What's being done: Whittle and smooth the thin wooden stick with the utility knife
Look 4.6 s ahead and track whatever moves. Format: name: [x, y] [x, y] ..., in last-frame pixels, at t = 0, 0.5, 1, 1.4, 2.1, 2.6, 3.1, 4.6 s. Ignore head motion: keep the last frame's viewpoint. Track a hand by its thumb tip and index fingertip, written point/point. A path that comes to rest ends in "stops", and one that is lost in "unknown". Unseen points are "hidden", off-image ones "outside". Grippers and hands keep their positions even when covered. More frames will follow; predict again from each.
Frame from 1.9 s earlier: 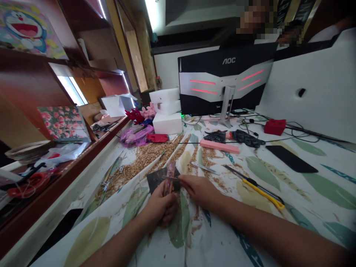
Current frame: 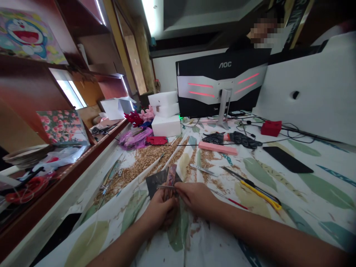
thin wooden stick: [170, 183] [167, 182] [169, 180] [169, 181] [172, 180] [165, 177] [169, 182] [166, 182]
gray sanding strip: [168, 187] [181, 165] [189, 160] [184, 161] [169, 186] [164, 187] [170, 176] [174, 175]
gray sanding strip: [202, 170] [196, 167] [190, 164] [186, 162] [169, 186] [164, 187] [170, 177] [174, 175]
left hand: [181, 197]/[175, 193] [177, 192]/[171, 189] [176, 188]/[172, 189] [177, 188]/[175, 186] [175, 185]/[174, 192] [171, 180]/[171, 182] [174, 184]/[173, 188] [179, 191]/[172, 188]
right hand: [181, 187]/[180, 188] [189, 168]/[187, 170] [198, 166]/[194, 165] [190, 168]/[186, 168] [181, 189]/[178, 188] [178, 187]/[174, 177] [182, 178]/[180, 180] [185, 180]/[177, 175]

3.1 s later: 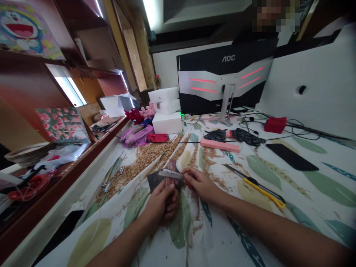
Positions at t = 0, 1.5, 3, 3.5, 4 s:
thin wooden stick: [170, 181] [168, 181] [167, 175] [161, 172] [158, 170]
gray sanding strip: [171, 175] [175, 173] [166, 181] [168, 179] [168, 178]
gray sanding strip: [171, 176] [175, 174] [166, 181] [168, 180] [170, 179]
left hand: [175, 183]/[174, 187] [180, 190]/[174, 187] [172, 180]/[172, 190] [169, 178]/[167, 184] [166, 176]/[164, 183]
right hand: [184, 176]/[181, 179] [186, 179]/[179, 173] [185, 186]/[172, 180] [185, 183]/[180, 177] [190, 169]/[190, 171]

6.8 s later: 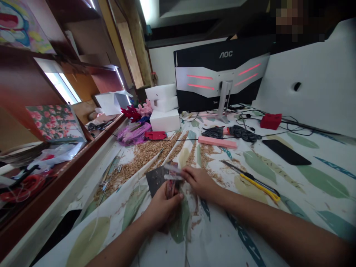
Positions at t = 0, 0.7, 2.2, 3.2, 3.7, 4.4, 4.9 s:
gray sanding strip: [175, 170] [170, 178] [189, 166] stops
gray sanding strip: [174, 177] [171, 187] [187, 171] stops
yellow utility knife: [254, 182] [254, 182] [242, 167] [183, 170] [187, 171] [183, 177] [214, 143]
left hand: [184, 193]/[176, 190] [184, 194]/[176, 190] [178, 195]/[174, 188] [170, 178]/[171, 182] [181, 191]/[172, 193] [179, 193]/[168, 195] [178, 199]/[168, 195]
right hand: [179, 177]/[179, 181] [179, 178]/[179, 184] [245, 171]/[243, 171] [182, 173]/[183, 167] [188, 174]/[191, 172] [190, 173]/[190, 172] [209, 148]/[213, 148]

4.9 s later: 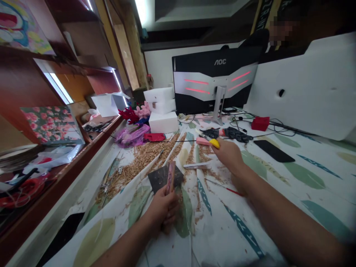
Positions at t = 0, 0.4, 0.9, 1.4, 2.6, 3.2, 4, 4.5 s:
yellow utility knife: [215, 143] [188, 177] [187, 172] [197, 164] [196, 159] [189, 170] stops
left hand: [182, 195]/[172, 193] [183, 187]/[173, 189] [184, 187]/[173, 189] [181, 185]/[172, 191] [182, 188]/[173, 192] [183, 190]/[175, 190] [181, 188]/[173, 190] [184, 191]/[175, 191]
right hand: [208, 148]/[211, 149] [185, 180]/[188, 179] [188, 171]/[190, 171] [196, 165]/[199, 165] [194, 161]/[197, 161] [189, 168]/[191, 168] [185, 174]/[188, 173] [191, 167]/[192, 167]

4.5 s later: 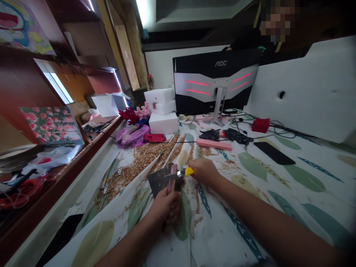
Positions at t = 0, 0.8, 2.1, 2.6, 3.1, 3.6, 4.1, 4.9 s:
yellow utility knife: [189, 171] [194, 167] [189, 173] [192, 168] [189, 171] [190, 169] [205, 150] [193, 166]
right hand: [191, 169]/[193, 169] [191, 169]/[195, 169] [187, 176]/[189, 174] [197, 161]/[199, 161] [187, 175]/[189, 172] [191, 168]/[193, 167] [205, 153]/[208, 153] [195, 162]/[196, 162]

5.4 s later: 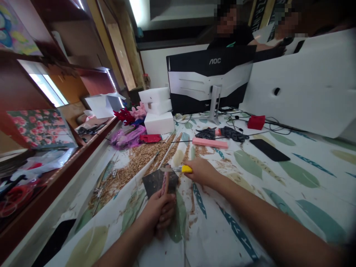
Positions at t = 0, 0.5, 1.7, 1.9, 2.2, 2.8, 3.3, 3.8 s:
yellow utility knife: [187, 169] [186, 169] [187, 169] [187, 169] [190, 168] [195, 159] [186, 172] [210, 147]
right hand: [184, 173]/[187, 171] [188, 165]/[190, 166] [186, 174]/[187, 171] [186, 174]/[187, 171] [189, 171]/[191, 168] [194, 161]/[196, 160] [187, 172]/[189, 171] [204, 150]/[208, 149]

